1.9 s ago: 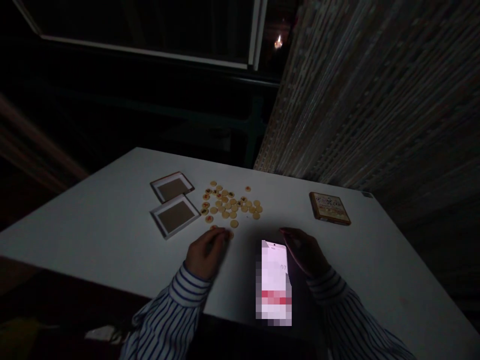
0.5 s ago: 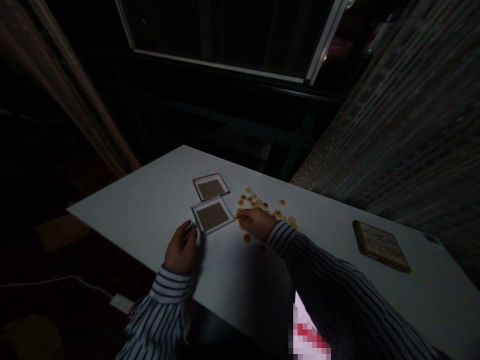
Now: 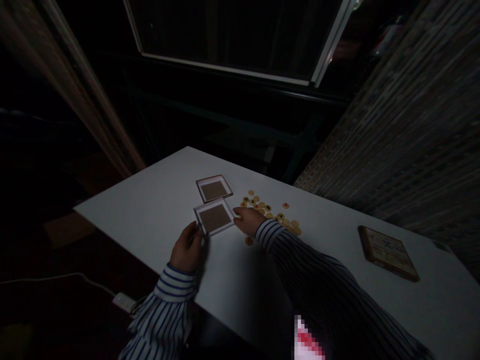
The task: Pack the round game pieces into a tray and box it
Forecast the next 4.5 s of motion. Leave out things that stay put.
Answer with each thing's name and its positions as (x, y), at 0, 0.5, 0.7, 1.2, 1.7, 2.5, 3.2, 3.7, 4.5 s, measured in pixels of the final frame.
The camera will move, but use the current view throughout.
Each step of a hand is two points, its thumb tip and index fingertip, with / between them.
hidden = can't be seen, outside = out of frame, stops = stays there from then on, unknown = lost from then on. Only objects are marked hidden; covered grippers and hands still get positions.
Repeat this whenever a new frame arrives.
white-rimmed square cardboard tray: (215, 217) (214, 218) (215, 218) (216, 216) (216, 213) (227, 211) (244, 210) (258, 211) (283, 217)
left hand: (201, 231)/(197, 223) (204, 231)/(201, 222) (205, 231)/(201, 222) (203, 232)/(198, 221) (203, 231)/(198, 220) (214, 229)/(208, 220) (230, 229)/(222, 218) (242, 230)/(235, 217) (265, 234)/(258, 218)
right hand: (235, 219)/(233, 217) (233, 219)/(231, 220) (235, 220)/(231, 221) (238, 219)/(230, 217) (240, 218)/(231, 210) (251, 221)/(244, 210) (269, 224)/(263, 212) (285, 229)/(277, 216) (310, 241)/(303, 228)

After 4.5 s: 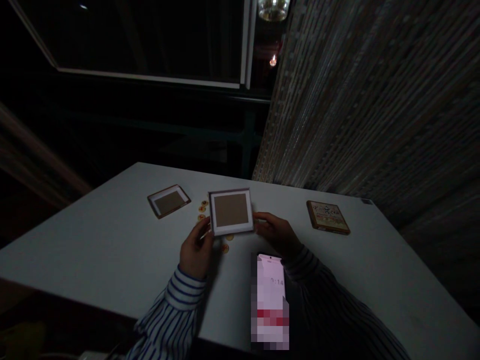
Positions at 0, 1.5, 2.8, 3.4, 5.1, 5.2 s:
white-rimmed square cardboard tray: (231, 211) (274, 214) (279, 223) (279, 226) stops
left hand: (215, 231)/(209, 218) (255, 227)/(253, 214) (263, 239)/(264, 226) (263, 241)/(267, 229) stops
right hand: (257, 226)/(251, 216) (295, 235)/(290, 225) (299, 242)/(294, 232) (298, 242)/(292, 234) stops

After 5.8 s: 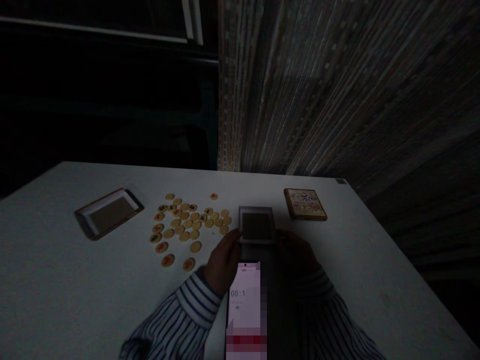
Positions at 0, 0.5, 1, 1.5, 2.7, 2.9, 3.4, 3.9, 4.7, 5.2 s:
left hand: (236, 245)/(242, 232) (236, 247)/(242, 234) (236, 247)/(241, 235) (236, 248)/(242, 235) (235, 248)/(241, 238) (233, 249)/(238, 238) (217, 264)/(223, 251) (187, 270)/(190, 256) (192, 275)/(192, 260) (195, 268)/(195, 255)
right hand: (277, 239)/(273, 231) (277, 239)/(273, 231) (276, 239)/(272, 232) (277, 238)/(273, 231) (278, 236)/(274, 229) (278, 235)/(276, 228) (278, 236)/(274, 228) (258, 242)/(252, 241) (217, 263)/(212, 256) (216, 262)/(212, 255)

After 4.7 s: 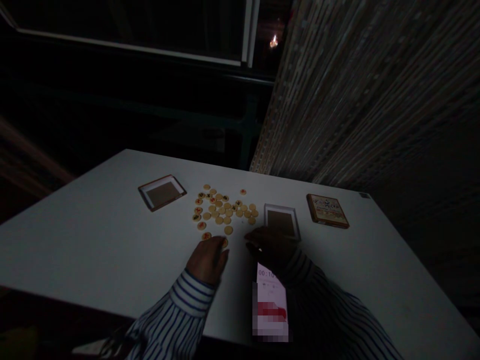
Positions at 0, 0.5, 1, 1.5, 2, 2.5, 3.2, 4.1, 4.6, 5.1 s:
round wooden game piece with red character: (225, 243) (226, 243) (226, 242) (228, 241) (237, 237) (250, 234) (261, 227) (280, 222) hidden hidden
left hand: (225, 252)/(225, 240) (226, 248)/(226, 238) (225, 245)/(227, 237) (230, 244)/(231, 233) (237, 240)/(239, 230) (251, 236)/(252, 227) (264, 231)/(262, 219) (283, 222)/(281, 214) (283, 233)/(284, 226) (284, 231)/(282, 225)
right hand: (249, 245)/(244, 239) (247, 244)/(243, 239) (246, 243)/(243, 239) (250, 241)/(246, 235) (258, 237)/(253, 233) (270, 234)/(264, 231) (284, 231)/(279, 228) (293, 227)/(288, 223) (289, 228)/(282, 225) (289, 225)/(283, 226)

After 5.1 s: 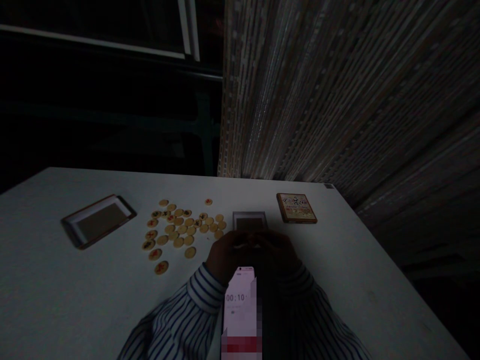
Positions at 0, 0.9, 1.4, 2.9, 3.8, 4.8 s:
left hand: (251, 244)/(250, 236) (245, 239)/(249, 235) (239, 236)/(241, 232) (232, 238)/(233, 231) stops
right hand: (255, 237)/(250, 237) (250, 245)/(246, 235) (254, 241)/(250, 235) (268, 241)/(264, 237) (265, 244)/(265, 241) (266, 245)/(265, 245)

